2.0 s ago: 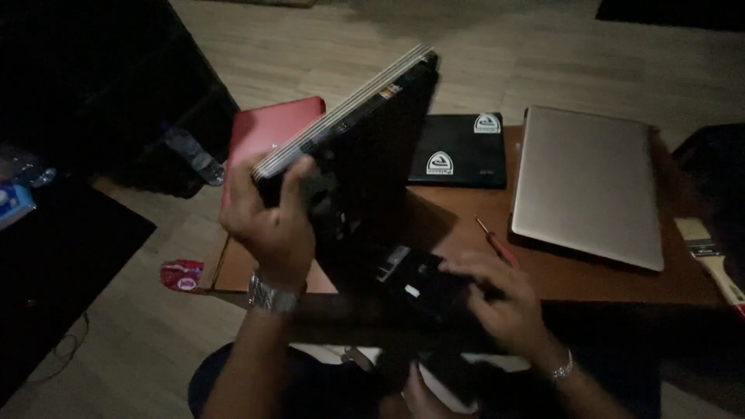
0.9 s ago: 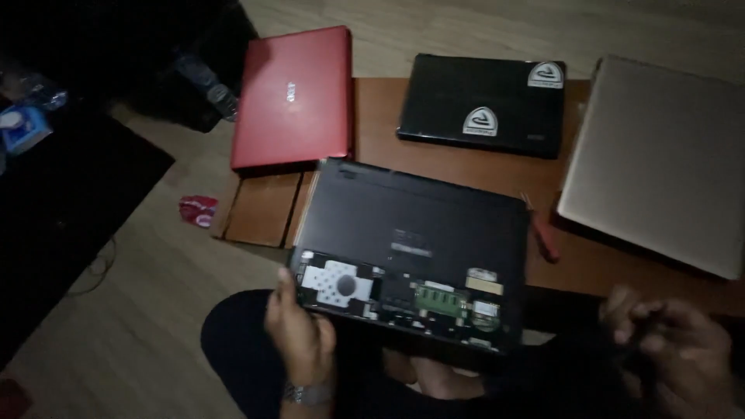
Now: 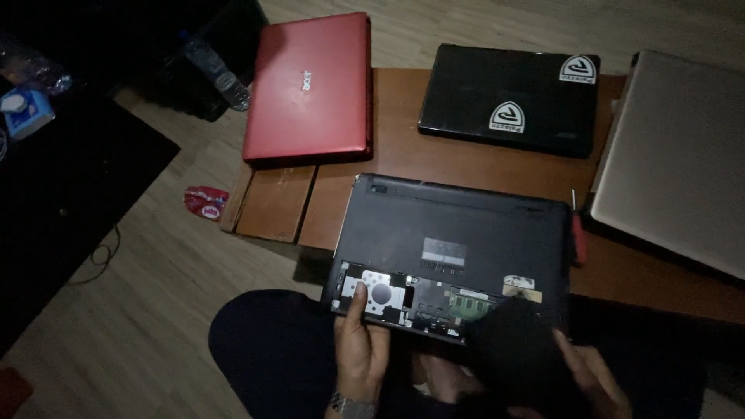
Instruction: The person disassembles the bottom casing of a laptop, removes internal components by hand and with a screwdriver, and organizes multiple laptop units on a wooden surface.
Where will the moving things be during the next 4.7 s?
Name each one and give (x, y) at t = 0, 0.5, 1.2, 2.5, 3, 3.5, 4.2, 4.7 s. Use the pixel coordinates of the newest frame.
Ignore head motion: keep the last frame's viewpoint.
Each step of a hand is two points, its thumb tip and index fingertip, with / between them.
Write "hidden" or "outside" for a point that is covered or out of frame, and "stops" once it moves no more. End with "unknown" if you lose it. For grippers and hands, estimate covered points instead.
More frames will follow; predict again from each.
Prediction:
dark gray laptop: (452, 265) (444, 254) (449, 246) (442, 247) stops
black laptop access panel: (524, 364) (424, 310) (420, 296) (411, 325) (421, 319) (374, 302) (413, 322) (419, 327)
red-handled screwdriver: (577, 233) (577, 233) (577, 233) (577, 233) (577, 233) (577, 218) (541, 309) (506, 306)
left hand: (362, 285)/(354, 265) (319, 292)/(350, 259) (361, 296)/(360, 287) (332, 314)/(329, 290) (369, 262)/(363, 210) (369, 240)/(428, 210) (418, 275)/(469, 268) (421, 279)/(476, 269)
right hand: (532, 399)/(549, 322) (429, 349)/(416, 263) (434, 332)/(406, 256) (490, 308)/(494, 314) (581, 329)/(556, 282) (566, 255)/(567, 217) (567, 341)/(556, 322) (527, 342)/(520, 307)

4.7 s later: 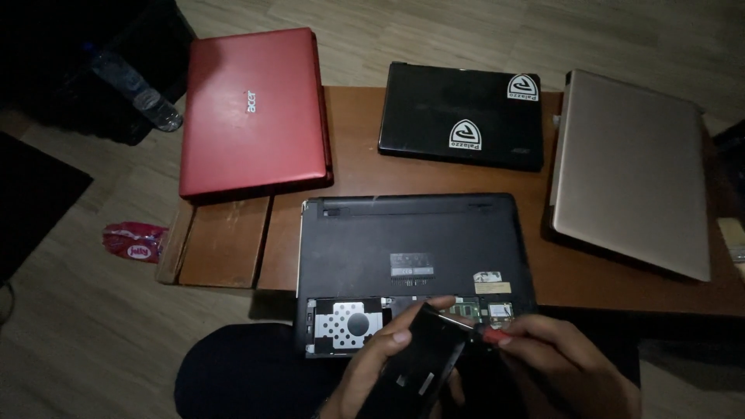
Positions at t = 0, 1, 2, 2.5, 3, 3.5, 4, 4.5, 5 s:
black laptop access panel: (410, 378) (424, 372) (425, 385) (427, 396) (428, 400) (420, 397) (418, 403) (419, 414) (404, 405)
red-handled screwdriver: (489, 334) (517, 331) (500, 346) (481, 353) (477, 355) (466, 357) (461, 366) (472, 373) (468, 358)
left hand: (408, 328)/(458, 302) (452, 367)/(456, 299) (457, 379)/(448, 326) (449, 387)/(421, 362) (439, 382)/(430, 365) (425, 366)/(412, 372) (424, 395)/(434, 357) (442, 415)/(443, 368) (435, 392)/(414, 360)
right hand: (512, 368)/(502, 334) (527, 340)/(515, 322) (503, 353)/(477, 334) (485, 364)/(462, 347) (477, 366)/(457, 347) (465, 365)/(447, 353) (462, 374)/(444, 355) (472, 388)/(462, 360) (472, 373)/(463, 344)

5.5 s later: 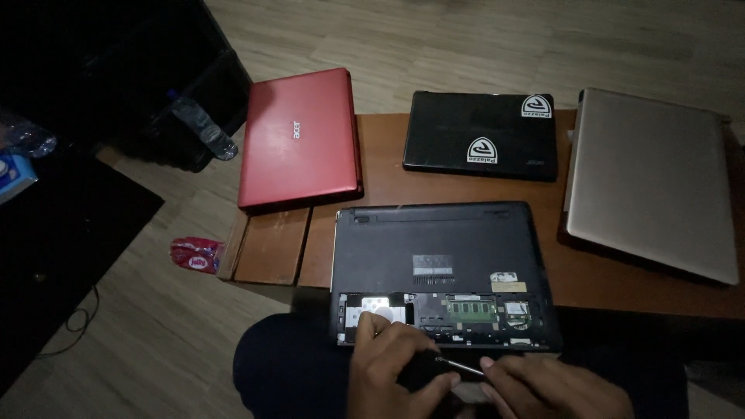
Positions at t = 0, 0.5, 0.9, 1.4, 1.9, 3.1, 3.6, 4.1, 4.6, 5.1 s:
black laptop access panel: (428, 384) (437, 388) (438, 389) (452, 394) (456, 391) (458, 388) (429, 382) (444, 386) (464, 391) (470, 418)
red-handled screwdriver: (482, 372) (494, 383) (491, 381) (495, 374) (495, 377) (478, 410) (506, 397) (578, 367) (648, 337) (566, 397)
left hand: (458, 378)/(437, 351) (458, 371)/(443, 352) (463, 372)/(445, 357) (461, 363)/(451, 359) (464, 360)/(463, 367) (475, 374)/(464, 349) (429, 358)/(443, 357) (460, 366)/(467, 362) (490, 372)/(481, 358) (508, 365)/(505, 348)
right hand: (491, 387)/(483, 362) (499, 396)/(494, 384) (509, 413)/(494, 369) (517, 416)/(487, 362) (498, 384)/(485, 371) (463, 376)/(473, 379) (510, 385)/(497, 378) (532, 410)/(528, 401) (633, 340)/(614, 312) outside/(562, 396)

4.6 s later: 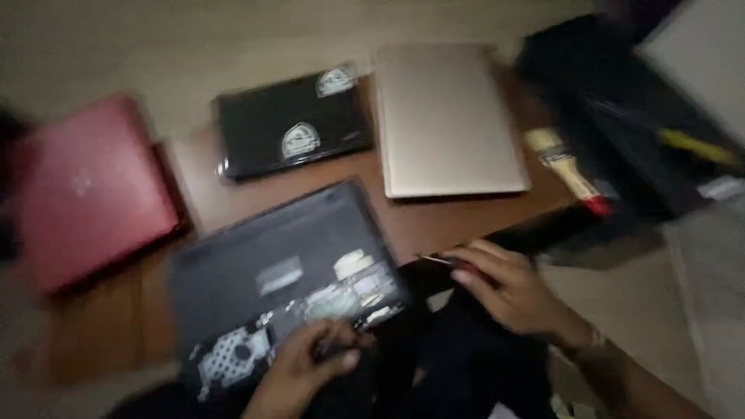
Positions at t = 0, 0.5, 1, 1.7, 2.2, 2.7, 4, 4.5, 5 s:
black laptop access panel: (340, 384) (343, 412) outside outside (282, 412) (347, 358) (303, 331) stops
red-handled screwdriver: (466, 269) (428, 345) (432, 360) (466, 374) (468, 337) (468, 309) (408, 274) (465, 234) (456, 204)
left hand: (360, 354)/(351, 343) (368, 343)/(361, 328) (373, 359)/(371, 346) (370, 381)/(372, 366) (257, 335)/(246, 317) (206, 383)/(187, 354) (250, 383)/(206, 359) (269, 381)/(218, 346) (300, 365)/(278, 326)
right hand: (455, 277)/(438, 256) (445, 366)/(422, 348) (463, 375)/(429, 366) (490, 383)/(466, 360) (451, 397)/(453, 370) (440, 322)/(440, 308) (392, 284)/(385, 261) (467, 247)/(451, 213) (406, 304)/(407, 278)

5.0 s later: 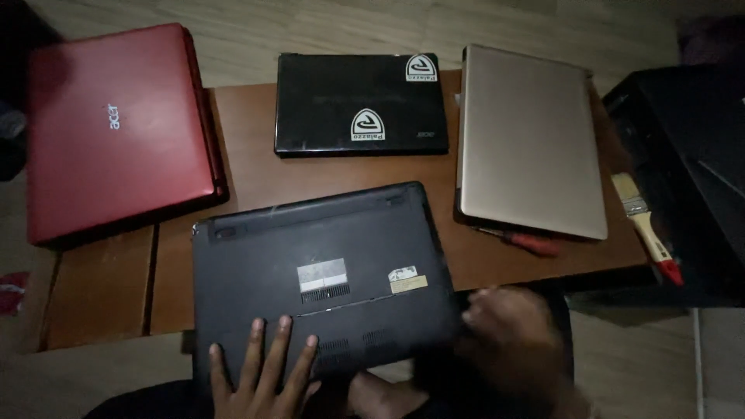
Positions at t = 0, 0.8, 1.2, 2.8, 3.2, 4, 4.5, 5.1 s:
dark gray laptop: (326, 285) (326, 285) (326, 285) (341, 277) (327, 276) (297, 286) (320, 279) (320, 275)
black laptop access panel: (334, 339) (332, 337) (337, 339) (357, 320) (348, 316) (330, 328) (339, 324) (330, 328)
left hand: (326, 381)/(314, 336) (321, 371)/(313, 333) (300, 370)/(308, 326) (228, 359)/(226, 342) (235, 392)/(212, 358) (247, 398)/(231, 372) (267, 375)/(260, 371) (319, 349)/(305, 333)
right hand: (457, 338)/(471, 313) (437, 353)/(413, 331) (431, 344)/(419, 325) (428, 320)/(429, 327) (393, 350)/(370, 350) (381, 334)/(384, 357) (397, 324)/(393, 337) (435, 297)/(429, 290)

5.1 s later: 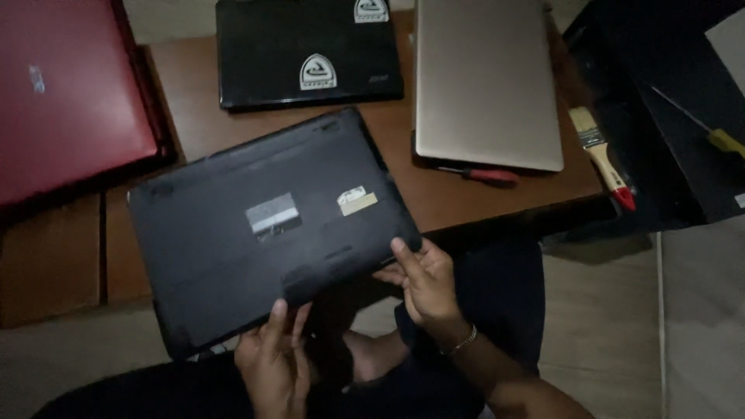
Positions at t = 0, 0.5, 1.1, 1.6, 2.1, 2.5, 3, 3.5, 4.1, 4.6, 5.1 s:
dark gray laptop: (274, 227) (274, 220) (286, 215) (290, 211) (288, 207) (290, 211) (283, 216) stops
black laptop access panel: (291, 279) (292, 270) (306, 265) (315, 262) (315, 252) (321, 249) (310, 256) (314, 254) (308, 255) stops
left hand: (279, 300)/(267, 287) (281, 293)/(268, 276) (382, 277)/(390, 241) (364, 172)/(323, 105) (377, 209)/(315, 100) (386, 231)/(360, 119) (400, 258)/(360, 202) (402, 260)/(375, 199) (402, 260)/(371, 197) (409, 254)/(379, 187) (390, 214)/(389, 185)
right hand: (396, 242)/(392, 237) (395, 239)/(383, 241) (392, 254)/(401, 268) (396, 247)/(396, 267) (394, 252)/(397, 271) (397, 255)/(390, 264) (414, 266)/(412, 250) (425, 255)/(415, 252) (395, 227)/(389, 215) (399, 225)/(393, 214) (401, 223)/(392, 215)

